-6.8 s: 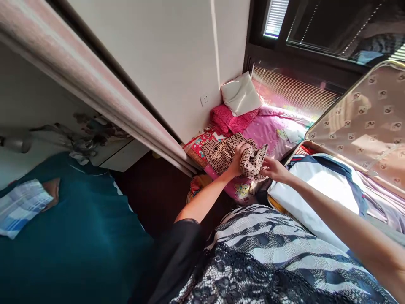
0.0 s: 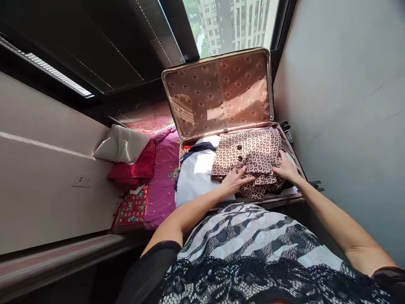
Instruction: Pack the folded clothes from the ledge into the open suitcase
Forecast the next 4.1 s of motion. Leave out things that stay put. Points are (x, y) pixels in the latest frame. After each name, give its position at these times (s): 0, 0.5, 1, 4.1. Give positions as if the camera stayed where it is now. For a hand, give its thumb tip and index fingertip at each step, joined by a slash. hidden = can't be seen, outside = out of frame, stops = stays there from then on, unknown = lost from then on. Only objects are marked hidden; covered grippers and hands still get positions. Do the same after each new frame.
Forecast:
left hand: (239, 186)/(253, 178) (248, 193)/(258, 172) (255, 179)/(249, 161) outside
right hand: (269, 168)/(277, 152) (283, 163)/(286, 153) (262, 159)/(263, 152) outside

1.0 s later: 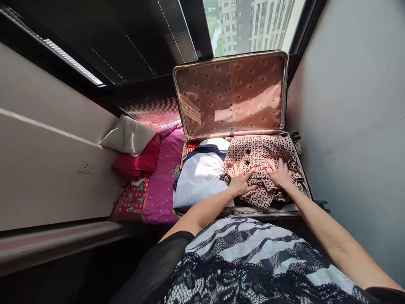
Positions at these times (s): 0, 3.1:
left hand: (257, 188)/(253, 168) outside
right hand: (266, 168)/(269, 160) outside

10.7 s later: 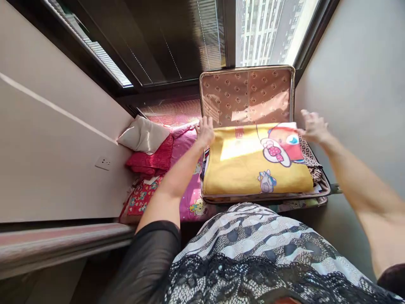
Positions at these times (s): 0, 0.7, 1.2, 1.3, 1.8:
yellow cartoon blanket: (256, 159) (251, 165) (256, 161) stops
left hand: (221, 133)/(215, 122) (228, 184)/(225, 172) (244, 174)/(240, 165) (257, 172)/(253, 161) (261, 174)/(258, 162)
right hand: (293, 125)/(303, 114) (273, 176)/(272, 167) (276, 159)/(274, 149) (272, 153)/(271, 144) (263, 139)/(263, 138)

